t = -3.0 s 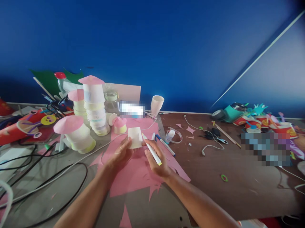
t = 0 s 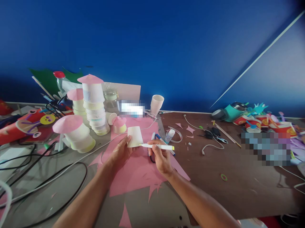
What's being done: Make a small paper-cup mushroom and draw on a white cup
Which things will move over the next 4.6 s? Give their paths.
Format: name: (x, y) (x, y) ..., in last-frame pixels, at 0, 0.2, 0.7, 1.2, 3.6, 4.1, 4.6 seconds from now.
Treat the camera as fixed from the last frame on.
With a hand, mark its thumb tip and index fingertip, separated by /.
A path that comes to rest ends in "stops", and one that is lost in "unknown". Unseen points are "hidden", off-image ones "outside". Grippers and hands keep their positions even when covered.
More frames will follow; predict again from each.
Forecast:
right hand: (154, 143)/(149, 144) (157, 140)/(152, 141) (156, 144)/(149, 143) (156, 142)/(150, 142) (154, 144)/(148, 136) (158, 146)/(149, 144) (156, 143)/(148, 144)

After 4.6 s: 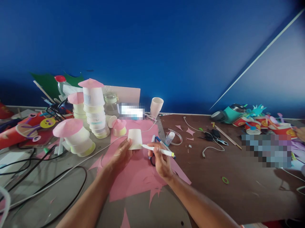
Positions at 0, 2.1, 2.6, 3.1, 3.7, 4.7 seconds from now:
left hand: (132, 138)/(138, 138) (131, 138)/(136, 139) (131, 138)/(135, 137) (133, 139)/(136, 137) (137, 142)/(140, 137) (136, 142)/(140, 137)

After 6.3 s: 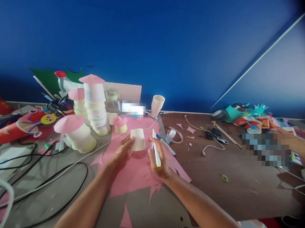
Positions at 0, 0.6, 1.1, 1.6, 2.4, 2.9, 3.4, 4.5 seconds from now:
white marker with yellow end: (156, 149) (155, 144) (154, 144) (154, 144) (154, 144) (154, 144) (156, 156) (155, 157)
left hand: (135, 137)/(138, 134) (136, 140)/(144, 137) (139, 142)/(141, 131) unknown
right hand: (150, 149)/(149, 138) (148, 145)/(148, 135) (149, 145)/(147, 136) (146, 145)/(147, 136) (146, 145)/(148, 135) (146, 145)/(148, 135) (152, 156)/(144, 148) (150, 153)/(145, 152)

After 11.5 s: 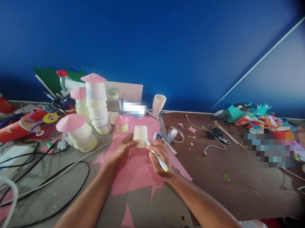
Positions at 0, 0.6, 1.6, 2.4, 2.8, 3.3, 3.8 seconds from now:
white marker with yellow end: (157, 156) (155, 156) (157, 149) (157, 151) (157, 153) (157, 150) (156, 151)
right hand: (151, 153)/(146, 150) (149, 153)/(144, 150) (152, 148)/(150, 137) (152, 150)/(149, 143) stops

